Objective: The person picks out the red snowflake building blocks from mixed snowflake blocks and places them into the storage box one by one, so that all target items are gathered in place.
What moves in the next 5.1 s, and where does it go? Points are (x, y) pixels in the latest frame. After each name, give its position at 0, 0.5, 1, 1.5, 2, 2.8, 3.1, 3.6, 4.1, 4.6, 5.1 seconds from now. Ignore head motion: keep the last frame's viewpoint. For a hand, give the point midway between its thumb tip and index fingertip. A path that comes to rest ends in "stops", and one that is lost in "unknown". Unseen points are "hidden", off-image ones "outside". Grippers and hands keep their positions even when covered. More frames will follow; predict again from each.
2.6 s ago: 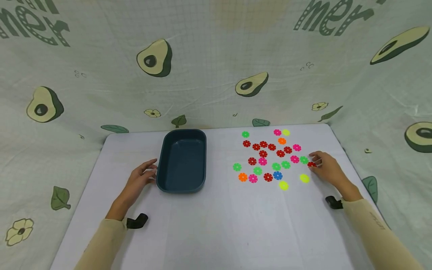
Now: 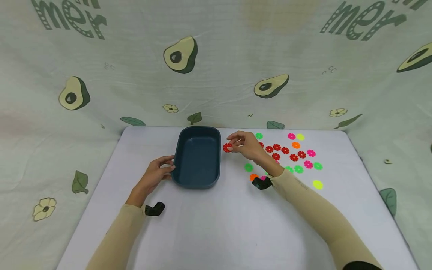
red snowflake block: (227, 148) (206, 144) (193, 142) (190, 145) (191, 146) stops
right hand: (229, 145) (207, 141) (194, 141) (191, 144) (192, 145) (193, 146) (198, 145) (227, 157) (261, 166) (283, 176) (288, 179)

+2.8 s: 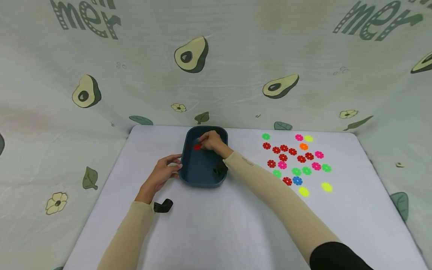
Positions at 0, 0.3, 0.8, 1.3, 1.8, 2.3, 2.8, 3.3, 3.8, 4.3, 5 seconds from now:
red snowflake block: (288, 181) (288, 181) (288, 181) (288, 181) (288, 181) (288, 181) (287, 180) (287, 180) (287, 181) (279, 180) (255, 172)
right hand: (200, 145) (206, 145) (234, 157) (269, 167) (291, 177) (295, 180) (291, 182) (289, 182) (289, 184) (281, 181) (258, 173)

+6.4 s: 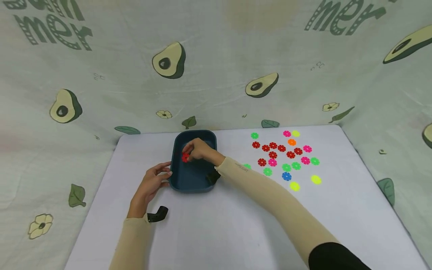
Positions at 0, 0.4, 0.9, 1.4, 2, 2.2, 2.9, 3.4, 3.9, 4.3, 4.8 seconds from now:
right hand: (186, 158) (187, 160) (186, 157) (186, 157) (193, 154) (201, 154) (235, 155) (256, 158) (265, 160) stops

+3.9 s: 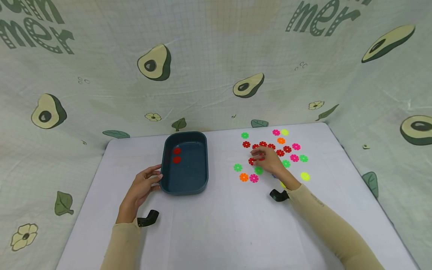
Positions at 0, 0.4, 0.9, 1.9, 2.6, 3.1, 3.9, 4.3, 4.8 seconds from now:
red snowflake block: (252, 161) (252, 161) (252, 160) (250, 164) (239, 168) (226, 169) (202, 168) (189, 165) (180, 164)
right hand: (254, 159) (255, 161) (253, 161) (253, 162) (241, 166) (228, 167) (201, 167) (189, 164) (180, 162)

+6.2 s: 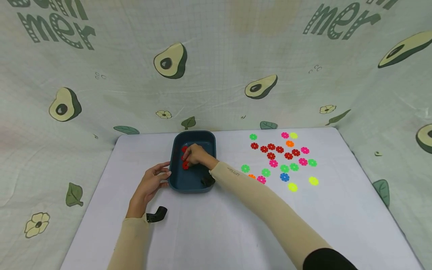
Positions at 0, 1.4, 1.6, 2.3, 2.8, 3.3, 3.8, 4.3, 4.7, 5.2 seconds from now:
right hand: (186, 165) (204, 159) (212, 159) (242, 160) (260, 161) (270, 159) (276, 156) (277, 153) (274, 154) (273, 154)

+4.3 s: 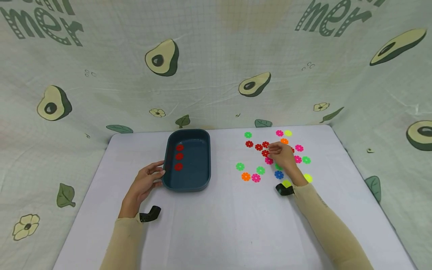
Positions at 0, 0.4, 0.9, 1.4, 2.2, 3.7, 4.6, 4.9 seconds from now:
red snowflake block: (265, 154) (265, 153) (264, 154) (257, 153) (230, 155) (181, 165) (175, 177) (177, 177)
right hand: (272, 151) (269, 152) (267, 152) (261, 150) (233, 153) (180, 164) (175, 176) (177, 176)

